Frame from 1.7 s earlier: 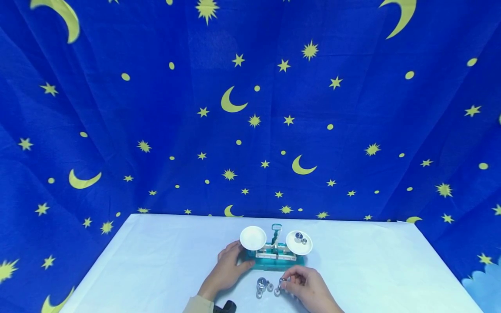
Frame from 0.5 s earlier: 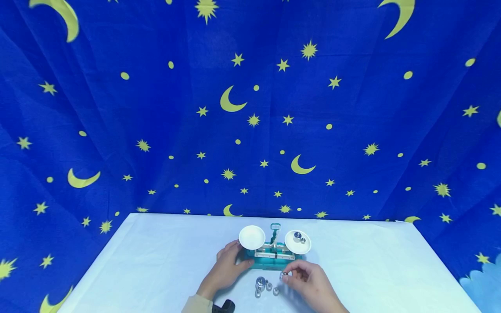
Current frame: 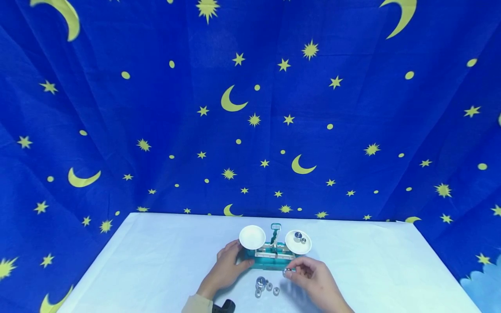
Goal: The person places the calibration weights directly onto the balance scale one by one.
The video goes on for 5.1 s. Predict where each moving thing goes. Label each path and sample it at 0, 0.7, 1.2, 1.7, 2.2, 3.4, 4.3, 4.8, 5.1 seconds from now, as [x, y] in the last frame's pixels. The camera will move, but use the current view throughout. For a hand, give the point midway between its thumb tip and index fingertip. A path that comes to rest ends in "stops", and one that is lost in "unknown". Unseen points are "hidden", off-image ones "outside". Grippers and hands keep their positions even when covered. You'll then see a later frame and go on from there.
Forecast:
medium silver calibration weight: [287, 272] [292, 265] [296, 258] [299, 253] [303, 248] stops
right hand: [284, 271] [290, 265] [294, 258] [298, 251] [300, 245] stops

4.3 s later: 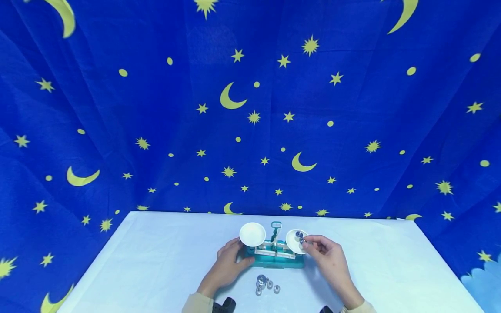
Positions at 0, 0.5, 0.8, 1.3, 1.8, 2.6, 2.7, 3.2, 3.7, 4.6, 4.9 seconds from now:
right hand: [301, 242] [303, 242] [301, 246] [292, 256] [282, 267] [274, 281] [274, 282] [274, 283] [273, 286] stops

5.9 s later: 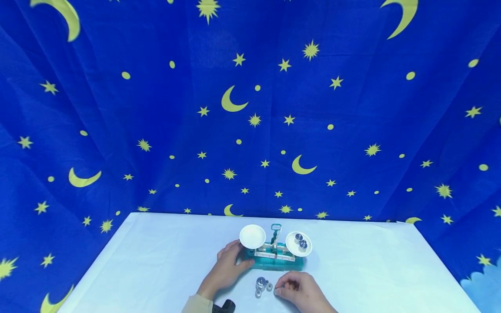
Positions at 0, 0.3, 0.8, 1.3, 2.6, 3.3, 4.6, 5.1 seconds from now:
small silver calibration weight: [276, 291] [276, 290] [277, 288] [279, 285] [285, 274] [291, 266] [297, 252] [297, 249]
right hand: [272, 290] [273, 288] [275, 285] [277, 283] [283, 273] [289, 264] [295, 251] [296, 250]

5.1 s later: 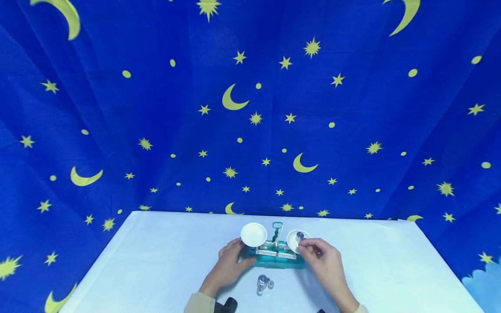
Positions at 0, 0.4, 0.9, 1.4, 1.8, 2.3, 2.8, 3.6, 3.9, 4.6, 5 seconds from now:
right hand: [298, 248] [296, 245] [294, 243] [293, 241] [294, 239] [290, 241] [279, 252] [265, 266] [263, 270] [258, 279] [258, 280]

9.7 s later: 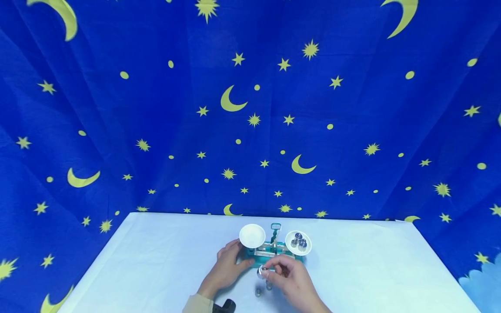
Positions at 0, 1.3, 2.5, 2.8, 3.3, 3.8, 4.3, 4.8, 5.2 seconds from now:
large silver calibration weight: [262, 271] [256, 253] [250, 239] [249, 237] [247, 235] stops
right hand: [261, 271] [251, 253] [245, 237] [244, 234] [244, 231] [243, 231] [244, 230] [244, 233] [244, 235]

